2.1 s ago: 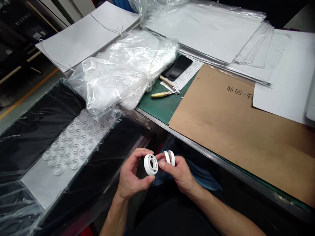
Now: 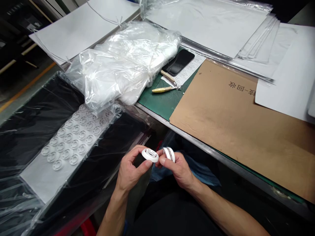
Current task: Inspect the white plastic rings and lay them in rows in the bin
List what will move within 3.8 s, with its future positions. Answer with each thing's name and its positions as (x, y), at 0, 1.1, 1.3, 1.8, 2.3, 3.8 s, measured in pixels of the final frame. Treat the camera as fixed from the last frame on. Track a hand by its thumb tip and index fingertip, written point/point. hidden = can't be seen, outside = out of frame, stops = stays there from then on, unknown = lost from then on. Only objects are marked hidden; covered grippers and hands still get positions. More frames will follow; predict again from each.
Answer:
white plastic ring: (150, 155) (154, 159) (153, 160) (154, 164) (151, 167) (55, 179)
left hand: (152, 160)/(151, 154) (153, 164)/(150, 153) (151, 163)/(149, 154) (158, 172)/(153, 156) (162, 179)/(150, 158) (68, 180)/(54, 168)
right hand: (158, 159)/(155, 163) (159, 164)/(158, 163) (158, 163)/(157, 163) (160, 157)/(157, 161) (157, 158)/(154, 163) (161, 159)/(162, 163)

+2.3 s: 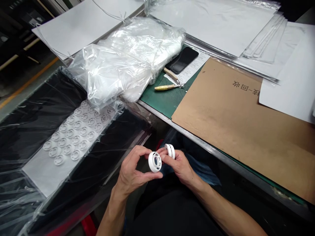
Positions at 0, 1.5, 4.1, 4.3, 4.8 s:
white plastic ring: (155, 162) (58, 173) hidden hidden (12, 179)
white plastic ring: (168, 151) (170, 153) (166, 128) (174, 125) (170, 128)
white plastic ring: (172, 151) (174, 153) (184, 123) (191, 121) (185, 122)
left hand: (164, 176)/(152, 155) (69, 174)/(55, 163) (176, 150)/(164, 122) (178, 134)/(173, 114) (177, 138)/(169, 119)
right hand: (159, 155)/(155, 160) (163, 157)/(162, 161) (174, 126)/(164, 134) (180, 122)/(175, 132) (175, 126)/(172, 135)

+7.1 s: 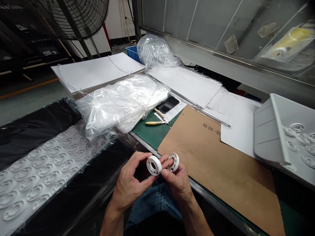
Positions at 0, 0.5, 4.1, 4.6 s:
white plastic ring: (154, 165) (153, 163) (24, 220) (24, 220)
white plastic ring: (173, 162) (172, 161) (138, 183) (140, 183)
left hand: (155, 171)/(154, 158) (150, 168)/(152, 154) (78, 228)/(82, 205) unknown
right hand: (160, 172)/(161, 172) (161, 170)/(159, 168) (125, 199)/(121, 195) unknown

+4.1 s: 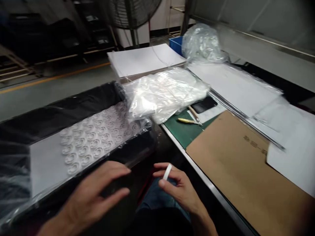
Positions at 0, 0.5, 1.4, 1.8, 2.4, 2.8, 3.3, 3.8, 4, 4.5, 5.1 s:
white plastic ring: (167, 172) (170, 173) (174, 175) (172, 173) (167, 166) (165, 166) (166, 170) (169, 175) (169, 175) stops

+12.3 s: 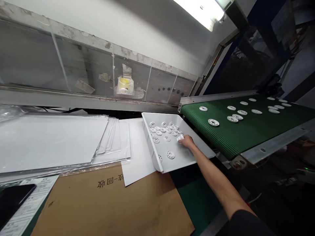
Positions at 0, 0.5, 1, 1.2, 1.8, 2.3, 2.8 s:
stack of white plastic rings: (180, 138) (170, 154) outside outside outside outside outside
right hand: (178, 142)/(180, 140) (169, 153)/(171, 151) outside unknown

